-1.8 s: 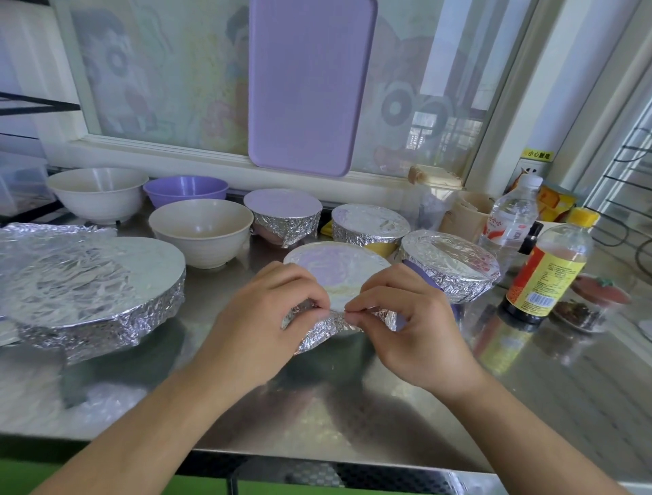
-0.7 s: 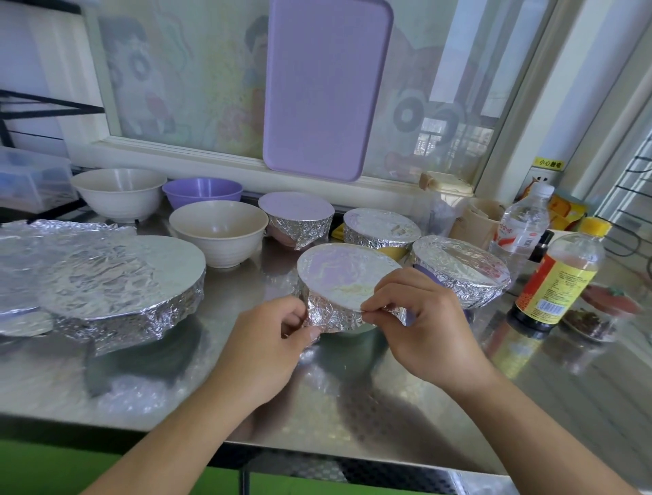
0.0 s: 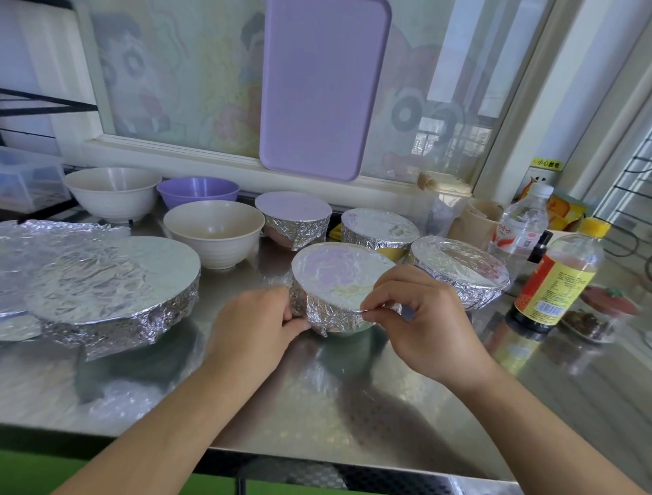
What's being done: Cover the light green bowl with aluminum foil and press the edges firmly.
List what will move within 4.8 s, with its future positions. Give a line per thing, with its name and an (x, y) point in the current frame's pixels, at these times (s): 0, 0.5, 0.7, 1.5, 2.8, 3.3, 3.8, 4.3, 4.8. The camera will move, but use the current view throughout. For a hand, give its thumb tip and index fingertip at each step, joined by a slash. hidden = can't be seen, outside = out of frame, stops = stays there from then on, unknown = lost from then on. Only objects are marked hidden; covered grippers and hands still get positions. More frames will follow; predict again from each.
foil-covered light green bowl: (342, 288) (342, 286) (344, 283) (349, 284) (357, 288) (355, 292) stops
left hand: (311, 315)/(285, 317) (318, 326)/(314, 316) (341, 311)/(346, 307) (342, 317)/(344, 314) (353, 287)/(343, 273) (368, 282)/(315, 246) (397, 311)/(330, 247) (398, 311)/(332, 252) (395, 328)/(333, 252)
right hand: (374, 311)/(369, 314) (367, 310)/(363, 311) (359, 309)/(356, 309) (363, 312)/(359, 311) (383, 298)/(392, 254) (362, 339)/(388, 269) (352, 342)/(387, 330) (370, 356)/(391, 371) (360, 366)/(374, 368)

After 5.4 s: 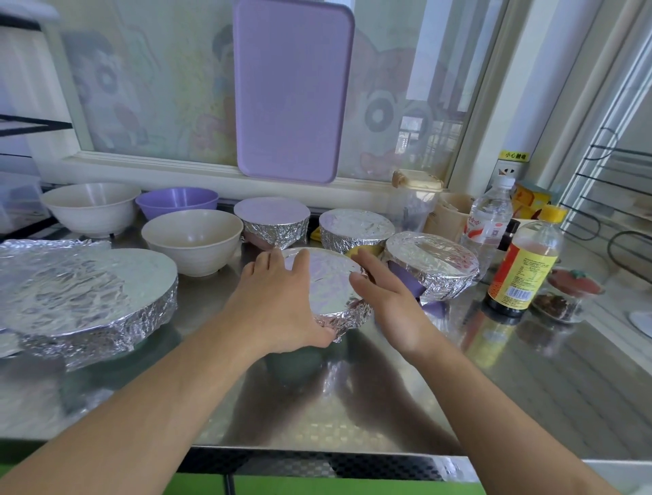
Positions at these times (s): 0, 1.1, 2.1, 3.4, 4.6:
foil-covered light green bowl: (323, 293) (314, 295) (310, 302) stops
left hand: (339, 336)/(306, 257) (336, 339)/(273, 241) (320, 342)/(257, 248) (318, 344)/(271, 266) (315, 342)/(266, 260)
right hand: (349, 277)/(341, 271) (316, 325)/(339, 269) (332, 319)/(343, 270) (343, 336)/(366, 324) (377, 280)/(368, 278)

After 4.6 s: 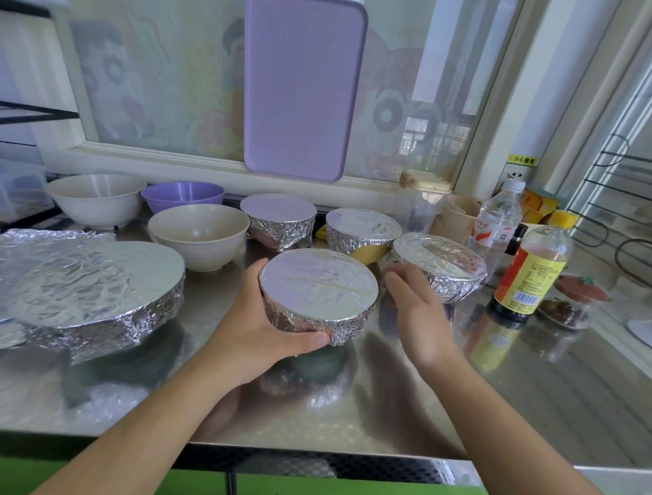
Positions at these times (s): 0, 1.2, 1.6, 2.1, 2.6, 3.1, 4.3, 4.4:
left hand: (324, 342)/(276, 258) (358, 342)/(264, 249) (310, 339)/(262, 259) (350, 328)/(290, 264) (347, 318)/(286, 250) (348, 324)/(278, 253) (343, 318)/(285, 256) (341, 320)/(283, 254)
right hand: (387, 281)/(377, 278) (367, 266)/(363, 251) (393, 281)/(382, 285) (370, 273)/(358, 282) (353, 254)/(342, 242) (362, 264)/(344, 265) (386, 283)/(356, 282) (387, 271)/(364, 270)

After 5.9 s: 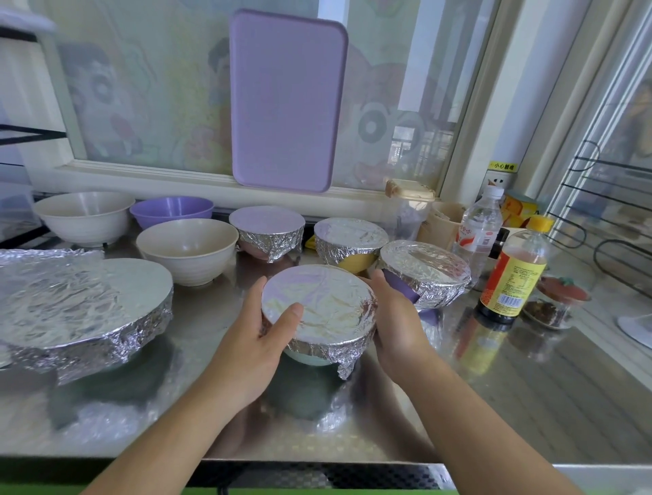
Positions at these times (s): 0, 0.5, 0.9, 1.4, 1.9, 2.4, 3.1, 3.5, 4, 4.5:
foil-covered light green bowl: (319, 314) (320, 317) (322, 317) (321, 319) (319, 318) (316, 311) (319, 314) (327, 312) (333, 311) (321, 312)
left hand: (297, 304)/(269, 271) (302, 305)/(256, 275) (343, 366)/(295, 285) (343, 376)/(263, 274) (345, 378)/(281, 288) (347, 371)/(276, 281) (350, 381)/(281, 282) (333, 377)/(285, 292) (296, 281)/(284, 265) (280, 286)/(262, 267)
right hand: (373, 265)/(347, 279) (365, 268)/(350, 279) (362, 271)/(337, 276) (374, 285)/(343, 281) (371, 289)/(341, 280) (374, 288)/(347, 280) (365, 286)/(344, 276) (375, 292)/(363, 281) (390, 286)/(365, 276) (371, 270)/(368, 268)

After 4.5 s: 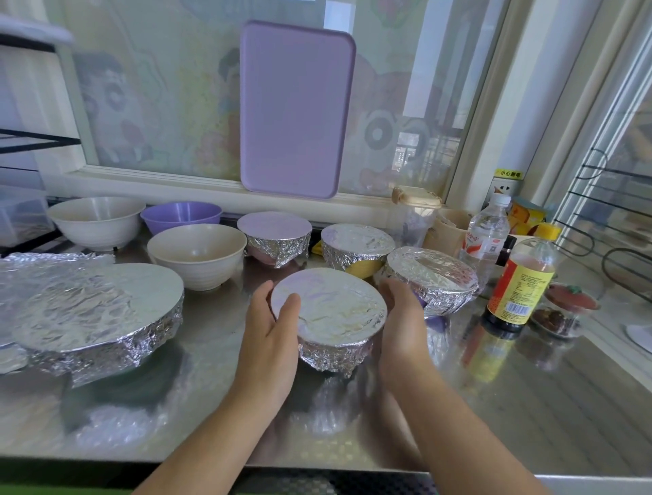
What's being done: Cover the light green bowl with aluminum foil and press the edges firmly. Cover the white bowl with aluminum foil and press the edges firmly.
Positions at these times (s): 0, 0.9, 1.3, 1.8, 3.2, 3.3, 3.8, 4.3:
foil-covered light green bowl: (329, 318) (332, 318) (329, 318) (330, 318) (270, 290) stops
white bowl with orange food: (198, 256) (198, 256) (198, 256) (198, 256) (198, 256) (198, 256) (200, 253) (212, 194)
left hand: (290, 293)/(271, 273) (312, 298)/(272, 271) (296, 297)/(274, 277) (279, 293)/(281, 279) (245, 302)/(227, 260) (221, 257)/(209, 229) (175, 242)/(165, 249) (168, 171)/(152, 178)
right hand: (379, 277)/(376, 275) (349, 264)/(334, 266) (350, 266)/(341, 269) (366, 265)/(344, 275) (315, 236)/(309, 243) (293, 228)/(287, 226) (235, 242)/(239, 247) (263, 185)/(271, 184)

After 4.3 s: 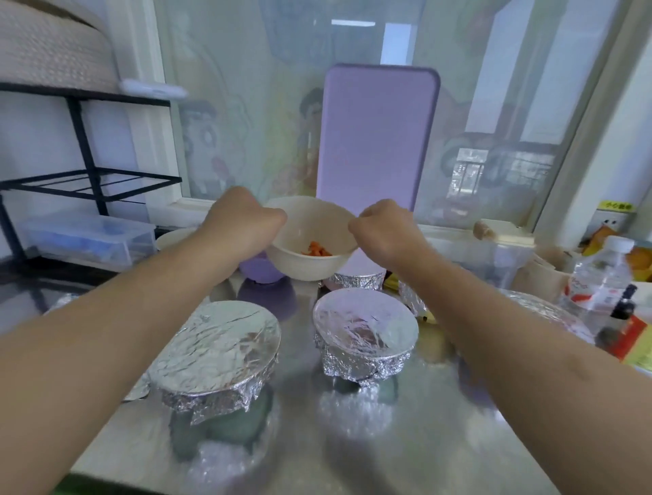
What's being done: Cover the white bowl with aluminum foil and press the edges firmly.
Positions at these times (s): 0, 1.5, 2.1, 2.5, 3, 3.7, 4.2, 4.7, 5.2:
foil-covered light green bowl: (365, 335) (331, 319) (276, 290) stops
white bowl with orange food: (311, 239) (486, 431) (486, 431) (486, 431) (489, 419) (399, 345) stops
aluminum foil sheet: (63, 303) (63, 303) (63, 303) (63, 303) (63, 303) (63, 303) (63, 303) outside outside
left hand: (275, 220)/(262, 227) (352, 352)/(365, 368) (317, 334)/(313, 325) (390, 350)/(387, 339) (438, 408)/(437, 420) (339, 355)/(348, 382) (85, 342)/(94, 343) outside/(27, 405) (10, 337)/(36, 343)
right hand: (362, 232)/(372, 232) (385, 324)/(384, 330) (317, 293)/(315, 307) (408, 305)/(408, 312) (592, 410)/(583, 433) (442, 327)/(445, 324) (154, 323)/(159, 322) (80, 376)/(86, 363) (62, 328)/(61, 319)

